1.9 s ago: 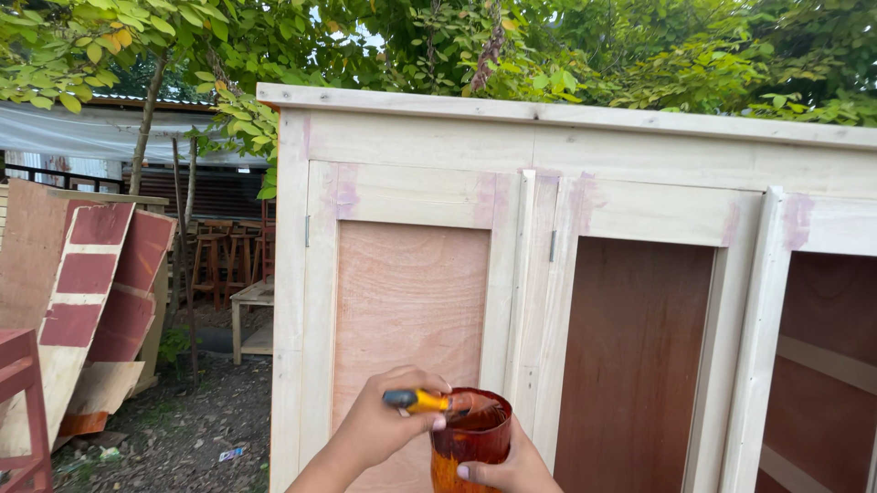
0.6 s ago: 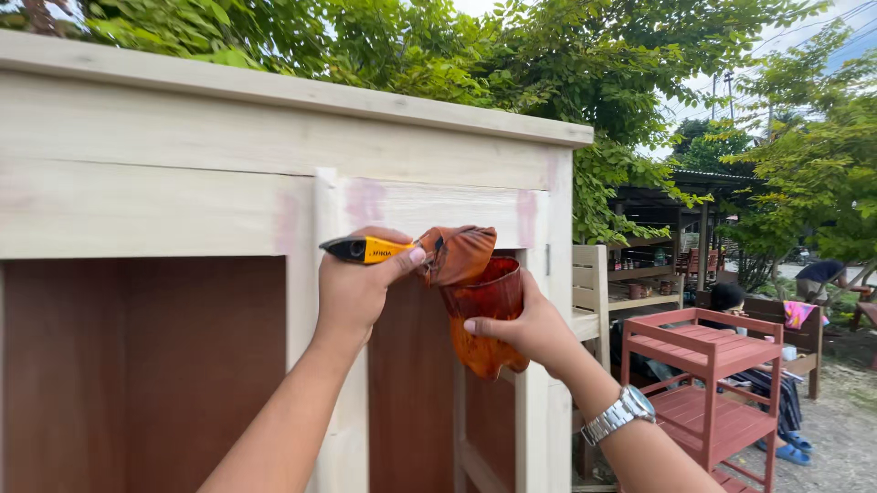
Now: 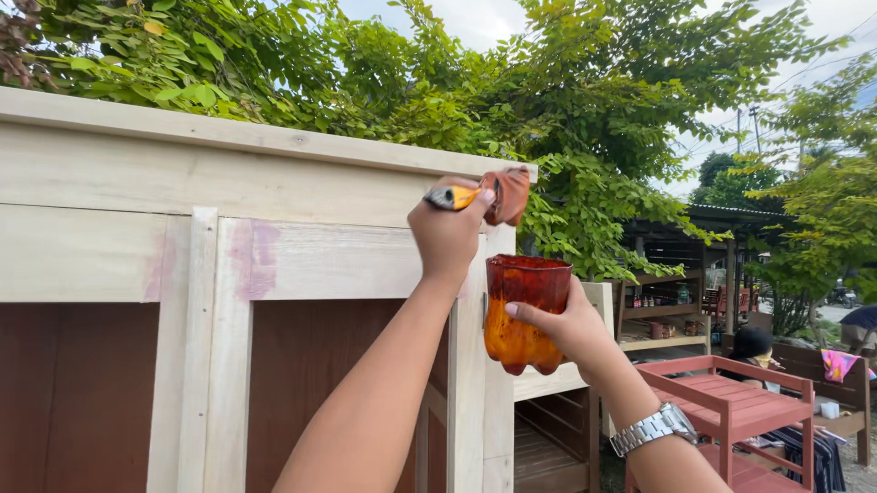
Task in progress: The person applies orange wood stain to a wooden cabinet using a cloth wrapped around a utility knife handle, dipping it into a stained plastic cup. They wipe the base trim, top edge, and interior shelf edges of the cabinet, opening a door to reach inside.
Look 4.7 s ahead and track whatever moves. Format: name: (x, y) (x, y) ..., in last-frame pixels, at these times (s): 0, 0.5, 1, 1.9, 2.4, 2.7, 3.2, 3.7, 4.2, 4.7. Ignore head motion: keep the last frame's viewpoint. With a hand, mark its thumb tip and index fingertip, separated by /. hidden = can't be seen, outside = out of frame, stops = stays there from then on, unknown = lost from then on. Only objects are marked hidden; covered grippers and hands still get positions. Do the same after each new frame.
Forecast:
yellow-handled brush wrapped in cloth: (488, 199) (517, 158) (441, 151) (75, 99) outside outside outside outside outside outside
stained plastic cup: (528, 312) (559, 311) (481, 310) (124, 302) (31, 277) outside outside outside outside outside
left hand: (487, 192)/(476, 195) (517, 149)/(507, 157) (434, 137)/(424, 144) (60, 72)/(38, 79) outside outside outside outside outside outside
right hand: (512, 310)/(535, 282) (546, 304)/(571, 281) (467, 304)/(497, 276) (76, 296)/(175, 250) outside/(92, 228) outside/(21, 214) outside outside outside outside

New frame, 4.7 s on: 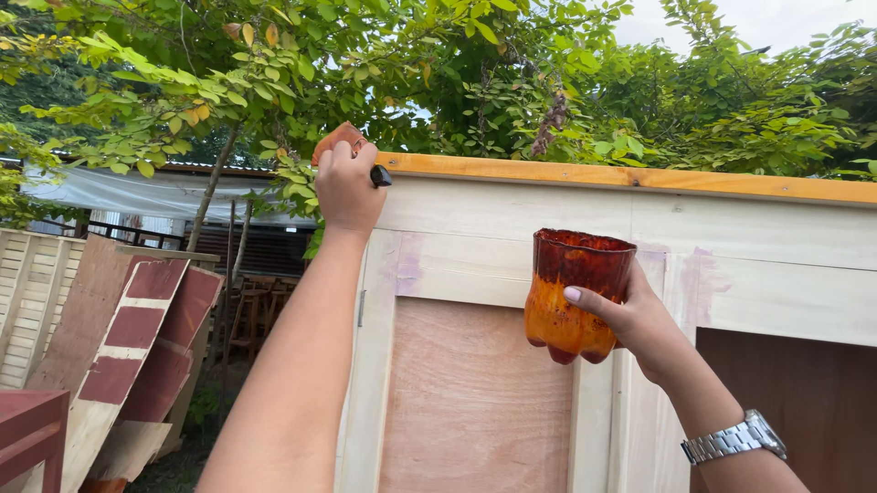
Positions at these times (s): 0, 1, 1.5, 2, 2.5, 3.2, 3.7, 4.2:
yellow-handled brush wrapped in cloth: (351, 148) (685, 170) outside outside outside outside outside outside
stained plastic cup: (578, 294) outside outside outside outside outside outside outside
left hand: (370, 166)/(372, 158) (713, 185)/(719, 177) outside outside outside outside outside outside
right hand: (569, 287)/(590, 259) outside outside outside outside outside outside outside

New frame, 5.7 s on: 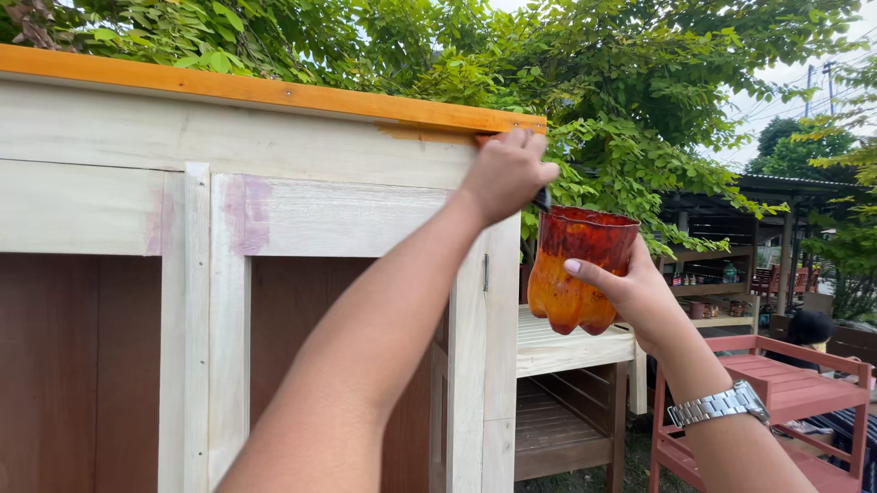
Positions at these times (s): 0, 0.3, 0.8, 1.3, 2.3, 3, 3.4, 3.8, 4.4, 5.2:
yellow-handled brush wrapped in cloth: (532, 183) (446, 172) (270, 150) (47, 99) outside outside outside outside outside outside
stained plastic cup: (581, 268) (560, 263) (398, 266) (225, 255) outside outside outside outside outside outside
left hand: (538, 175)/(539, 180) (446, 166)/(449, 168) (269, 147)/(273, 151) (45, 126)/(40, 129) outside outside outside outside outside outside
right hand: (571, 259)/(598, 232) (550, 255)/(578, 228) (377, 262)/(424, 229) (178, 247)/(271, 215) outside outside outside outside outside outside

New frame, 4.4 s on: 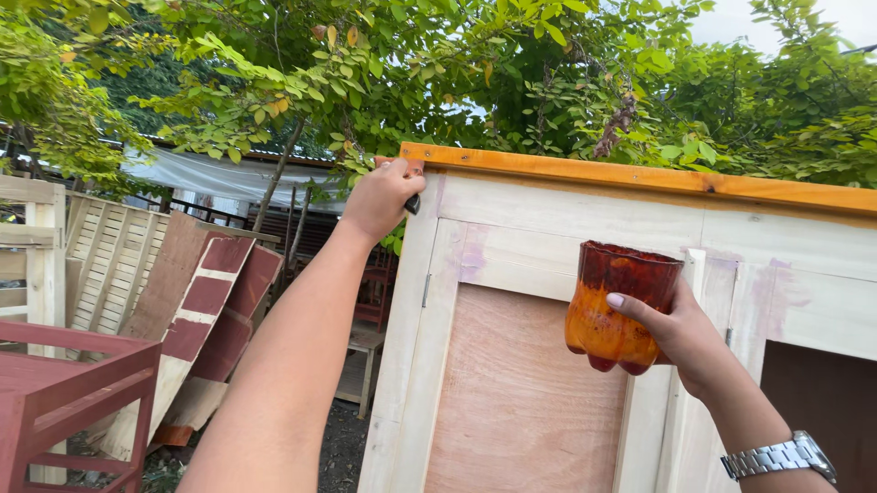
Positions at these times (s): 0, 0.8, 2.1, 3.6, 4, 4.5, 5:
yellow-handled brush wrapped in cloth: (406, 185) (566, 201) outside (397, 206) (481, 331) outside outside
stained plastic cup: (621, 305) (745, 328) outside (607, 362) (573, 450) outside outside
left hand: (401, 195)/(414, 189) (581, 221)/(589, 222) outside (398, 214)/(392, 202) (480, 337)/(473, 319) outside (619, 486)/(655, 483)
right hand: (612, 293)/(630, 276) (742, 317)/(750, 293) outside (598, 356)/(624, 334) (559, 471)/(594, 409) outside outside

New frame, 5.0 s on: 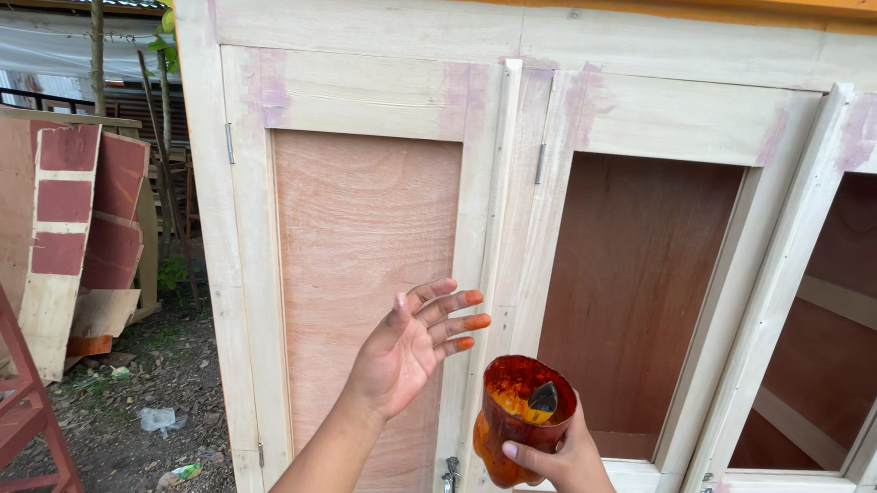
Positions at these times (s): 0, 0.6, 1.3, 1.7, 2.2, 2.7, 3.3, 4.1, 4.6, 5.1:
yellow-handled brush wrapped in cloth: (537, 408) (603, 452) (567, 445) (413, 482) outside (338, 437) (303, 408) (307, 373) (315, 378) (348, 402)
stained plastic cup: (522, 422) (588, 448) (549, 465) outside outside (327, 434) (309, 413) (350, 387) (358, 419) (385, 439)
cabinet door with plywood panel: (359, 294) (368, 307) (359, 340) (207, 354) (96, 339) (74, 291) (118, 276) stops
left hand: (401, 298)/(449, 291) (497, 337)/(438, 314) (457, 417)/(409, 367) outside/(187, 472) outside outside (299, 429)/(302, 409) (321, 378)/(316, 378) (310, 388)/(312, 376) (346, 411)/(341, 399)
right hand: (506, 437)/(542, 383) (564, 454)/(592, 412) (541, 488)/(564, 425) outside/(420, 449) outside/(336, 482) (320, 461)/(349, 395) (277, 434)/(304, 375) (326, 405)/(349, 355) (341, 453)/(371, 388) (365, 469)/(401, 405)

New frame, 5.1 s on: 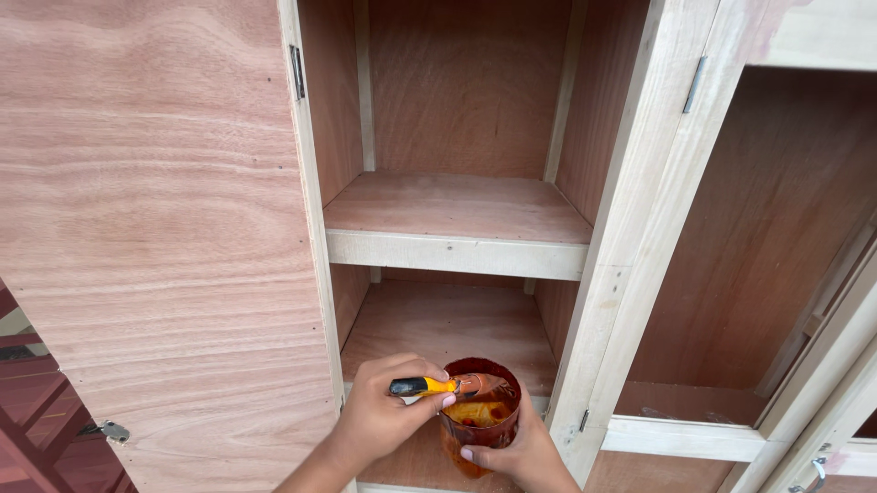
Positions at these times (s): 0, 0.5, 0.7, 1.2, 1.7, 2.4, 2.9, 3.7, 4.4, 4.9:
yellow-handled brush wrapped in cloth: (452, 386) (477, 390) (481, 390) (450, 327) (502, 290) (534, 277) (476, 275) (526, 289) (367, 276) (507, 301)
stained plastic cup: (478, 415) (512, 431) (516, 430) (545, 416) (558, 422) (584, 400) (564, 374) (568, 366) (542, 361) (588, 358)
left hand: (451, 397)/(443, 382) (473, 381)/(459, 384) (476, 381)/(461, 387) (445, 331)/(434, 325) (499, 290)/(490, 288) (534, 281)/(524, 278) (474, 279)/(462, 278) (524, 299)/(512, 297) (381, 286)/(378, 288) (520, 308)/(518, 318)
right hand: (463, 449)/(490, 377) (488, 446)/(531, 380) (493, 449)/(533, 383) (528, 433)/(563, 385) (536, 440)/(585, 396) (563, 419)/(607, 373) (550, 394)/(578, 344) (559, 391)/(574, 334) (534, 384)/(549, 328) (578, 380)/(591, 330)

